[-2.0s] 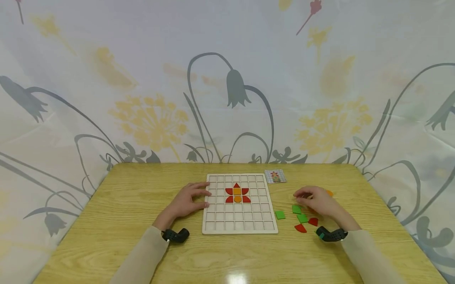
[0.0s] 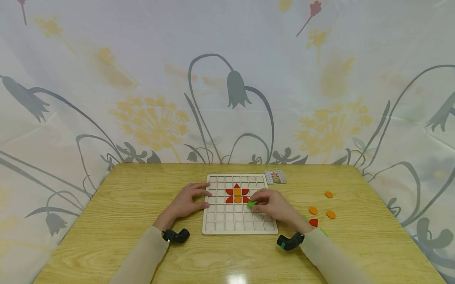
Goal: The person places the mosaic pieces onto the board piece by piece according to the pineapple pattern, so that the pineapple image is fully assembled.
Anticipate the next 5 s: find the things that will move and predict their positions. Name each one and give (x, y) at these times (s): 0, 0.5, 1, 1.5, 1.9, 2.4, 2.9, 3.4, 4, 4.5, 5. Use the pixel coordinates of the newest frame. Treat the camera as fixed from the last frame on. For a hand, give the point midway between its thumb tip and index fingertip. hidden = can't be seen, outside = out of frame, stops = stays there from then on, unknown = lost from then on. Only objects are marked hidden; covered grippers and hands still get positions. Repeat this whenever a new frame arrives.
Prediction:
green square mosaic piece: (252, 204) (240, 209) stops
orange round mosaic piece: (331, 215) (331, 215) (331, 215) (331, 215) (331, 215) (331, 215) (331, 215) (331, 215) (328, 210) (320, 199) (286, 197)
right hand: (252, 204) (243, 209) (242, 208) (241, 209) (241, 208) (271, 195) (320, 197) (325, 208) (325, 207) (318, 197) (285, 198)

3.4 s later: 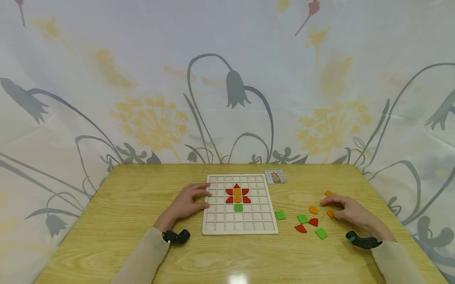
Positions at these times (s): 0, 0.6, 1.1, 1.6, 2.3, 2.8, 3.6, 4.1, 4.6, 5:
orange round mosaic piece: (331, 214) (328, 209) (320, 198) (286, 197) (250, 209) stops
right hand: (325, 207) (325, 206) (318, 197) (285, 198) (252, 207) (250, 208) (252, 204) (294, 193) (327, 188) (327, 191)

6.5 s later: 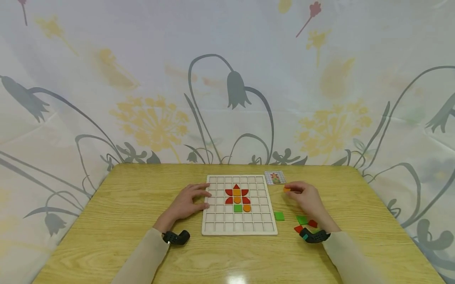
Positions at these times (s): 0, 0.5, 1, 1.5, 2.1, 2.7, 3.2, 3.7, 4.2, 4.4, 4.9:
orange round mosaic piece: (287, 189) (244, 199) (232, 208) stops
right hand: (286, 188) (245, 199) (233, 208) (231, 209) (231, 210) (232, 208) (255, 195) (302, 199) (311, 206) stops

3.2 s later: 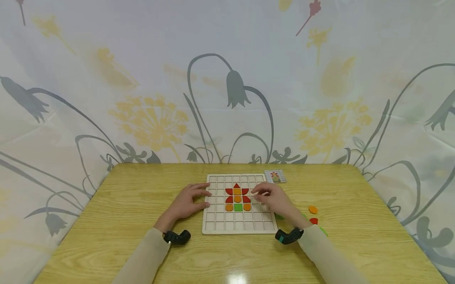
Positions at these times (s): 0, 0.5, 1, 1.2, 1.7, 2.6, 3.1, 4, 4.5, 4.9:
orange round mosaic piece: (313, 210) (313, 210) (313, 210) (313, 210) (312, 209) (291, 202) (263, 209) (240, 218) stops
right hand: (255, 194) (302, 198) (311, 204) (311, 206) (310, 208) (290, 201) (263, 210) (242, 220) (241, 218) (249, 210)

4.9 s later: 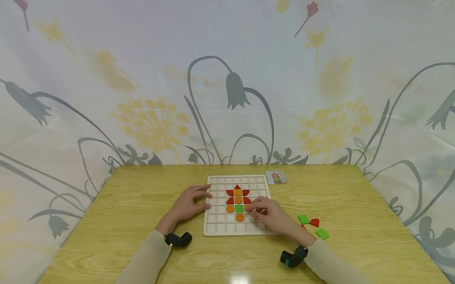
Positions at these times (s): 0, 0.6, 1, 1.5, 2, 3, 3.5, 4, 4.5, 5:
green square mosaic piece: (281, 216) (281, 216) (280, 216) (284, 211) (282, 208) (251, 217) stops
right hand: (250, 211) (287, 208) (283, 212) (286, 209) (284, 206) (254, 217) (253, 218) (252, 218) (258, 213) (293, 208)

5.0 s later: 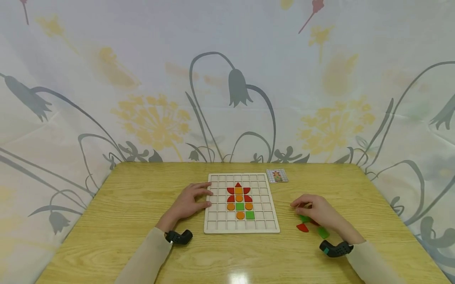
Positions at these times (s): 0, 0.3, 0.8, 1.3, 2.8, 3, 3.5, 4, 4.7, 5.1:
green square mosaic piece: (304, 219) (303, 218) (305, 214) (297, 204) (232, 215) stops
right hand: (294, 207) (303, 212) (305, 212) (299, 200) (235, 216) (235, 216) (234, 217) (235, 215) (294, 208) (319, 224)

